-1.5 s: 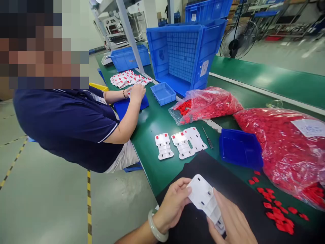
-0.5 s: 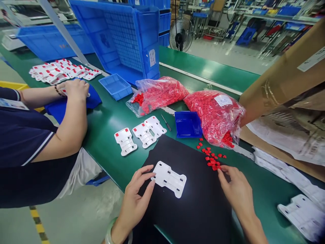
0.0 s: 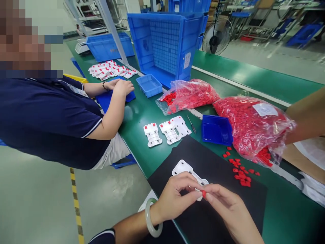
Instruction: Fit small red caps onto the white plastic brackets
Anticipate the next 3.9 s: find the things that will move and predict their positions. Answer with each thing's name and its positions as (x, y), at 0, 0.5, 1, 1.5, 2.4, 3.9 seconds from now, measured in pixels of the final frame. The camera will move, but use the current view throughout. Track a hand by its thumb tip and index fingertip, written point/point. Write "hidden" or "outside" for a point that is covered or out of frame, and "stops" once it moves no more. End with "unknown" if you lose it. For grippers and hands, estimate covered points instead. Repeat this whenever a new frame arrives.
white plastic bracket: (189, 176) (189, 177) (190, 177) (190, 179) (185, 173) (179, 177)
small red cap: (204, 194) (209, 159) (215, 131) (216, 132) (187, 161) (177, 172)
left hand: (203, 193)/(208, 192) (184, 174)/(187, 168) (179, 177)/(178, 169) (178, 178)/(176, 173) (179, 166)/(183, 160) (178, 174)/(178, 174)
right hand: (205, 194)/(202, 193) (212, 163)/(210, 159) (215, 129)/(216, 131) (216, 130)/(216, 133) (189, 165)/(189, 164) (180, 173)/(179, 175)

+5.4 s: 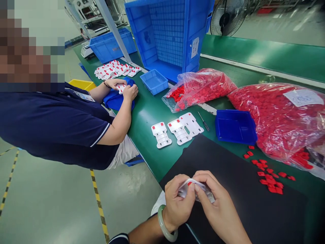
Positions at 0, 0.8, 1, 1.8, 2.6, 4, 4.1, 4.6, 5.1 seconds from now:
white plastic bracket: (197, 189) (198, 193) (200, 195) (209, 187) (209, 188) (210, 188) (211, 189) (208, 184) (198, 184)
small red cap: (189, 184) (193, 184) (195, 187) (197, 173) (226, 144) (231, 127) (232, 125) (211, 154) (199, 174)
left hand: (191, 184)/(192, 184) (193, 186)/(197, 180) (196, 192)/(201, 184) (198, 172)/(197, 170) (196, 174)/(198, 166) (200, 173)/(203, 175) (200, 173)/(203, 176) (199, 172)/(202, 169) (199, 177)/(202, 171)
right hand: (196, 184)/(192, 185) (198, 186)/(193, 185) (200, 185)/(198, 191) (233, 191)/(229, 182) (227, 146)/(225, 147) (233, 126)/(233, 127) (234, 125)/(233, 126) (215, 156)/(215, 153) (202, 179)/(199, 176)

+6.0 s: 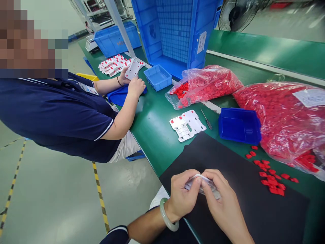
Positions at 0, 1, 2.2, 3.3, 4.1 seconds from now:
white plastic bracket: (202, 184) (201, 185) (204, 186) (215, 182) (215, 173)
small red cap: hidden hidden (202, 173) hidden (221, 179)
left hand: (200, 179)/(203, 179) (197, 179)/(200, 180) (204, 176)/(204, 171) (209, 186)/(212, 188) (211, 176)/(211, 176)
right hand: (203, 180)/(200, 180) (200, 181)/(199, 182) (206, 177)/(203, 177) (227, 183)/(221, 178) (220, 180)/(218, 177)

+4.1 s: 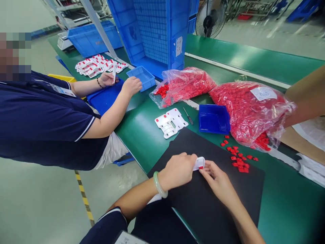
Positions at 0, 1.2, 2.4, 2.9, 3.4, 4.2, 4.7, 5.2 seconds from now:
white plastic bracket: (197, 163) (191, 166) (189, 162) (187, 160) (184, 158) (193, 160) (197, 161) (200, 162)
small red cap: (201, 167) (206, 168) (203, 168) (200, 164) (197, 161) (200, 165) hidden hidden
small red cap: hidden hidden (202, 197) (212, 130) (211, 122) (219, 129) (203, 159) (204, 160)
left hand: (192, 165)/(193, 166) (196, 161)/(202, 154) (203, 196)/(206, 200) (176, 162)/(181, 161) (162, 155)/(167, 156) (195, 163)/(192, 150) (198, 164)/(193, 161) (197, 162)/(196, 167)
right hand: (201, 169)/(200, 166) (213, 168)/(209, 168) unknown

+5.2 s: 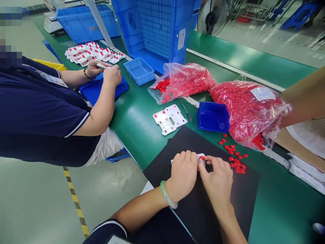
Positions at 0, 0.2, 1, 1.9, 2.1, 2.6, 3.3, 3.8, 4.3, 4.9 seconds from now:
white plastic bracket: (198, 159) (199, 161) (201, 168) (201, 172) (202, 174) (201, 173) (203, 174) (202, 172) (211, 176) (209, 181)
small red cap: hidden hidden hidden hidden (207, 182) (205, 180) (205, 181) (213, 160) (213, 165) (212, 163)
small red cap: (202, 158) (203, 159) (205, 165) (206, 171) (207, 173) (206, 172) (207, 172) (197, 155) (197, 167) (195, 169)
left hand: (196, 160)/(195, 165) (198, 162)/(196, 165) (199, 167)/(197, 169) (206, 173)/(200, 171) (205, 173)/(200, 172) (204, 173)/(200, 174) (202, 171)/(200, 174) (198, 155)/(199, 158) (205, 169)/(207, 165) (203, 172)/(206, 163)
right hand: (201, 160)/(203, 161) (203, 161)/(205, 163) (206, 169)/(205, 167) (208, 173)/(208, 170) (209, 176)/(208, 171) (209, 174)/(206, 171) (207, 171)/(205, 171) (208, 169)/(205, 161) (216, 177)/(212, 164) (216, 174)/(211, 164)

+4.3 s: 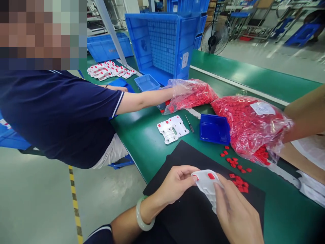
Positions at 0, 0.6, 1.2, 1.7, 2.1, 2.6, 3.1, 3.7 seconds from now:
white plastic bracket: (210, 188) (208, 193) (212, 203) (206, 198) (211, 201) (202, 192) (199, 192) (205, 179)
small red cap: (211, 176) (210, 174) (213, 179) (208, 182) (211, 174) (209, 172) (211, 178) (212, 180)
small red cap: (196, 178) (194, 179) (196, 185) (192, 184) (197, 181) (195, 172) (195, 173) (207, 165)
left hand: (203, 179)/(206, 177) (201, 182)/(204, 174) (204, 192)/(209, 180) (197, 191)/(204, 193) (197, 188)/(203, 181) (196, 174)/(200, 171) (207, 203)/(208, 186) (196, 191)/(205, 176)
right hand: (215, 189)/(211, 176) (215, 186)/(210, 176) (217, 190)/(212, 180) (214, 195)/(211, 183) (215, 183)/(208, 178) (207, 178)/(203, 173) (210, 186)/(215, 169) (217, 186)/(213, 174)

